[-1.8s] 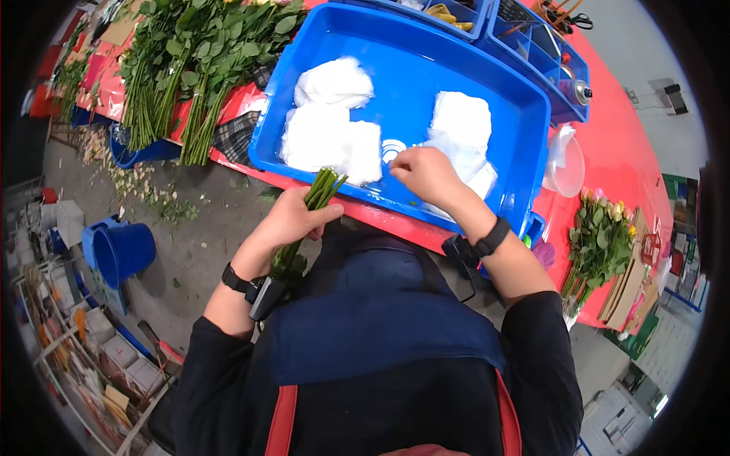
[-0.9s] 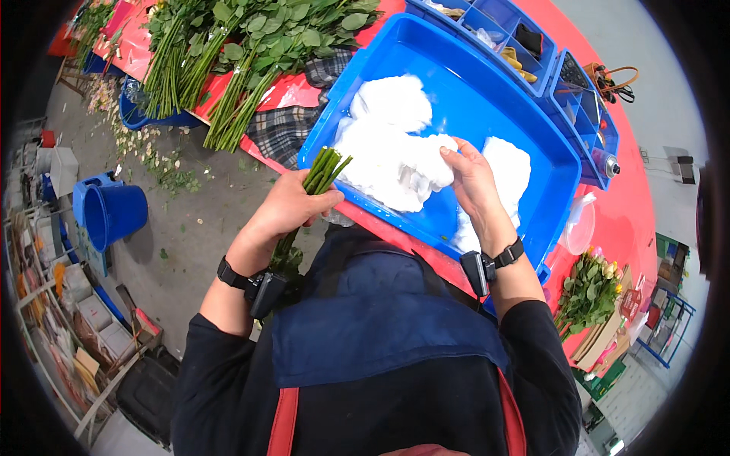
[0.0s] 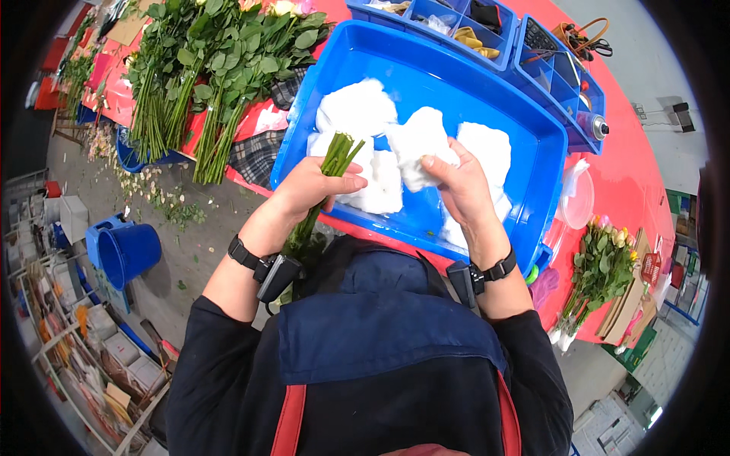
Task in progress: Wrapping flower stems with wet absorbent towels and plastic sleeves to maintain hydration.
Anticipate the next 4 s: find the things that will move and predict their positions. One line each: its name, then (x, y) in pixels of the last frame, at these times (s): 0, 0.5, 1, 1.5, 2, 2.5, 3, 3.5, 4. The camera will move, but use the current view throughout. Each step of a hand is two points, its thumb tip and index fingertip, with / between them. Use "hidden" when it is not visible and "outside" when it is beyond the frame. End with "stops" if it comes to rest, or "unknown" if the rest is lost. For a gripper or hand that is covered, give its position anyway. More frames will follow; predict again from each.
bunch of long-stemmed roses: (303, 230) (320, 231) (322, 247) (334, 246) (306, 244) (303, 276) (299, 287) (295, 276) (283, 249)
wet white towel: (420, 146) (387, 184) (386, 154) (393, 165) (373, 180) (370, 185) (370, 185) (370, 185) (400, 164)
left hand: (360, 180)/(357, 172) (370, 190)/(368, 181) (390, 194)/(381, 187) (403, 206)/(397, 194) (365, 221)/(354, 211) (364, 280)/(351, 275) (353, 286)/(348, 280) (347, 259)/(342, 251) (341, 201)/(336, 193)
right hand: (424, 159)/(421, 141) (393, 184)/(383, 171) (403, 149)/(403, 138) (393, 168)/(387, 142) (387, 183)/(390, 159) (370, 256)/(358, 244) (375, 257)/(364, 247) (370, 171)/(358, 177) (422, 162)/(404, 153)

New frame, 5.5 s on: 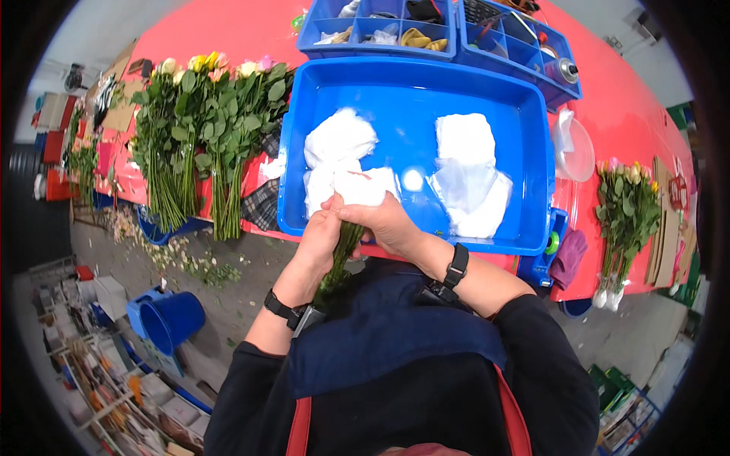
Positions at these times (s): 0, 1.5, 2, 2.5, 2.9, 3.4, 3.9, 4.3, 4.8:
bunch of long-stemmed roses: (342, 253) (370, 271) (388, 277) (401, 286) (407, 292) (378, 292) (376, 287) (387, 299) (333, 314)
wet white towel: (363, 188) (392, 193) (405, 192) (418, 200) (435, 206) (406, 208) (414, 212) (442, 235) (351, 234)
clear plastic sleeve: (465, 185) (481, 150) (469, 146) (475, 151) (476, 149) (483, 159) (550, 170) (450, 272) (403, 249)
stack of clear plastic sleeves: (465, 185) (476, 153) (462, 148) (464, 151) (466, 148) (478, 157) (504, 158) stops
left hand: (333, 192)/(362, 216) (375, 204)/(385, 212) (393, 207)/(405, 215) (410, 214)/(420, 220) (425, 221)/(432, 225) (397, 225)/(409, 229) (401, 230)/(412, 234) (421, 248)/(431, 251) (336, 249)/(354, 255)
right hand: (341, 210)/(339, 187) (492, 138)/(494, 123) (487, 171)/(489, 165) (490, 163)/(488, 152) (486, 170)/(484, 154) (499, 151)/(500, 147) (555, 165)/(550, 160) (437, 248)/(439, 234) (422, 240)/(416, 236)

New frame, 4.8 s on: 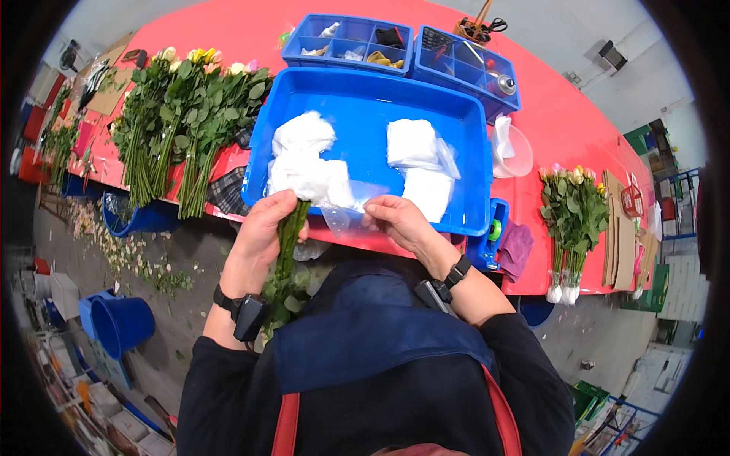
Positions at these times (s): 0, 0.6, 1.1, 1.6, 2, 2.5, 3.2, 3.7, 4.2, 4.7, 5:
bunch of long-stemmed roses: (285, 260) (284, 264) (249, 248) (269, 267) (356, 279) (426, 304) (430, 310) (402, 298) (447, 314) (400, 296) (408, 308)
wet white towel: (308, 179) (339, 207) (332, 194) (359, 190) (409, 190) (483, 228) (481, 257) (497, 285) (511, 309) (465, 260) (471, 293)
clear plastic sleeve: (351, 205) (357, 218) (350, 166) (368, 170) (403, 200) (468, 242) (471, 262) (465, 282) (506, 311) (461, 263) (467, 294)
strip of clear tape: hidden hidden hidden hidden hidden hidden hidden (485, 263) (489, 291) (472, 318) (477, 314)
left hand: (294, 193)/(308, 203) (327, 223)/(335, 220) (320, 218)/(321, 201) (345, 214)/(338, 205) (406, 208)/(391, 195) (462, 265)/(460, 248) (473, 285)/(463, 283) (460, 296)/(450, 289) (489, 325)/(479, 319) (447, 278)/(436, 274) (452, 300)/(443, 294)
right hand: (369, 208)/(364, 207) (363, 196)/(361, 201) (353, 214)/(353, 207) (367, 232)/(367, 227) (384, 269)/(388, 256) (418, 289)/(409, 287) (453, 302)/(450, 297) (482, 276)/(482, 274) (493, 278)/(500, 264) (472, 304)/(469, 312) (483, 281)/(467, 273)

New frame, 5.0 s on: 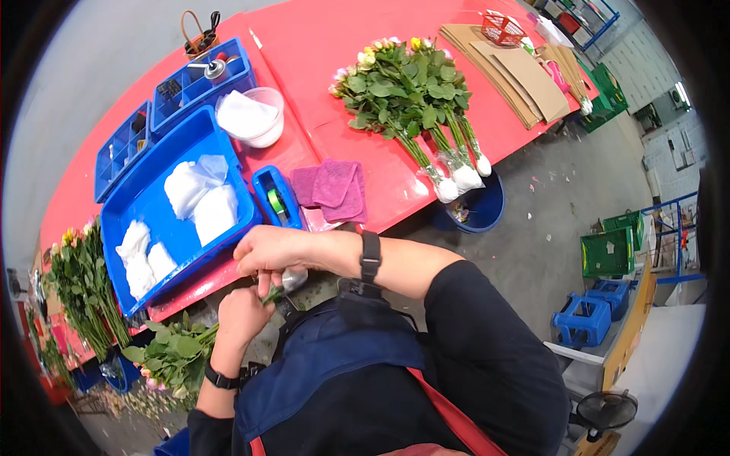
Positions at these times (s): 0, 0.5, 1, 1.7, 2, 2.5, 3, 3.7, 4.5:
bunch of long-stemmed roses: (217, 333) (232, 318) (248, 169) (482, 87) (473, 86) hidden hidden hidden hidden
bunch of long-stemmed roses: (84, 300) (84, 300) (84, 300) (84, 300) (84, 300) (84, 300) (82, 297) (69, 350) (128, 357)
wet white towel: (293, 277) (264, 250) hidden hidden hidden hidden hidden hidden hidden
clear plastic sleeve: (289, 282) (253, 259) hidden hidden hidden hidden hidden hidden hidden
strip of clear tape: (285, 302) (257, 283) hidden hidden hidden hidden hidden hidden hidden
left hand: (268, 299)/(257, 298) (253, 289)/(247, 292) (344, 219)/(346, 213) (174, 306)/(163, 289) (162, 347)/(156, 343) (104, 317)/(103, 317) (100, 310)/(97, 316) (102, 349)/(105, 347) (144, 323)/(146, 330)
right hand: (246, 272)/(240, 272) (269, 287)/(270, 289) (360, 233)/(364, 220) (496, 141)/(502, 145) (497, 148)/(503, 148) (346, 168)/(362, 160) (179, 226)/(175, 208) (127, 344)/(123, 330) (150, 278)/(151, 276)

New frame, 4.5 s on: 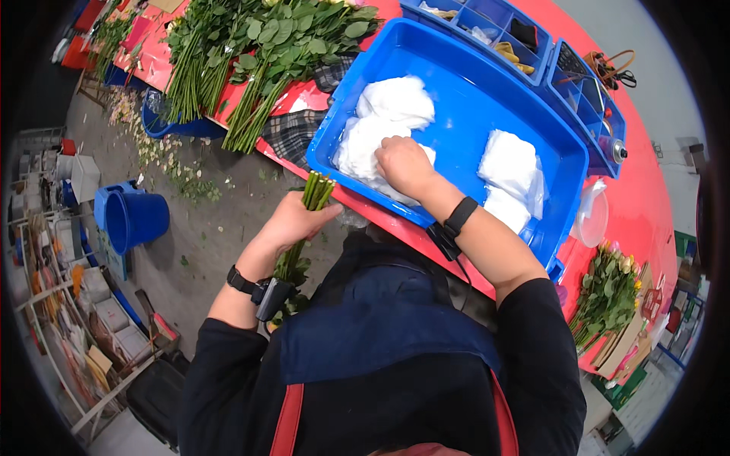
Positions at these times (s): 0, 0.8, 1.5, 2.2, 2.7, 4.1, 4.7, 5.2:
bunch of long-stemmed roses: (291, 253) (338, 214) (387, 239) (414, 249) (399, 241) (429, 259) (373, 223) (371, 276)
wet white towel: (374, 146) (395, 143) (418, 171) (441, 173) (441, 171) (462, 195) (393, 128) (423, 186)
clear plastic sleeve: hidden hidden (542, 190) (542, 190) (542, 190) (526, 224) (536, 232) (439, 233)
clear plastic sleeve: hidden hidden hidden hidden hidden (520, 217) (458, 181) (342, 148)
left hand: (336, 210)/(327, 216) (398, 183)/(400, 173) (402, 151)/(426, 176) (435, 195)/(443, 205) (439, 184)/(437, 186) (459, 207)/(457, 211) (403, 148)/(400, 151) (411, 207)/(415, 210)
right hand: (385, 165)/(387, 164) (413, 163)/(416, 145) (408, 190)/(412, 149) (440, 186)/(427, 177) (465, 187)/(472, 188) (508, 235)/(516, 238) (539, 247)/(537, 241) (426, 212)/(434, 209)

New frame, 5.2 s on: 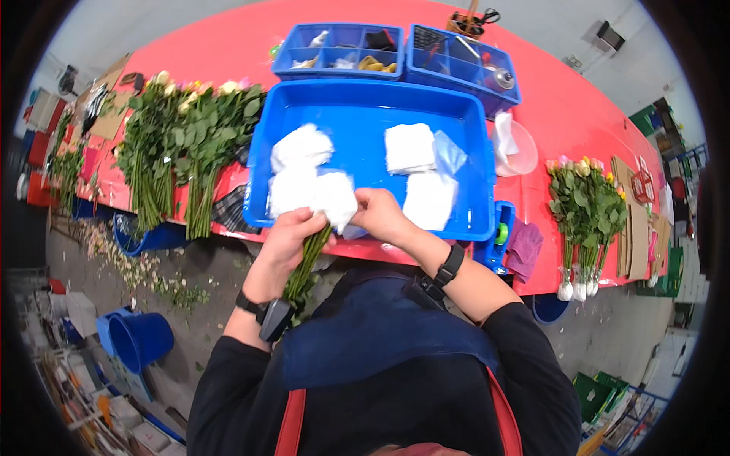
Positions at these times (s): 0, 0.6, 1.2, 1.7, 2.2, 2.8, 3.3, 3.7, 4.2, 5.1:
bunch of long-stemmed roses: (302, 274) (239, 256) (288, 259) (325, 251) (396, 281) (451, 284) (456, 307) (432, 311) (429, 306) (404, 301)
wet white towel: (334, 199) (246, 186) (321, 206) (357, 200) (444, 187) (496, 216) (501, 247) (490, 272) (498, 274) (480, 259)
clear plastic sleeve: (356, 226) (373, 193) (345, 206) (396, 211) (448, 191) (507, 230) (502, 255) (502, 281) (506, 280) (486, 267)
strip of clear tape: hidden hidden hidden hidden hidden hidden hidden hidden (494, 283) (472, 296)
left hand: (323, 215)/(330, 218) (246, 199)/(249, 196) (309, 219)/(311, 216) (353, 217)/(354, 213) (435, 206)/(430, 198) (473, 263)/(470, 260) (491, 273)/(483, 274) (476, 297)/(466, 296) (481, 301)/(471, 299) (461, 288)/(450, 285)
right hand: (342, 217)/(350, 213) (368, 182)/(372, 183) (345, 197)/(342, 199) (367, 231)/(371, 230) (405, 273)/(410, 253) (488, 281)/(478, 277) (470, 292)/(468, 291) (521, 268)/(518, 266) (494, 300)/(493, 299) (480, 312)/(477, 314)

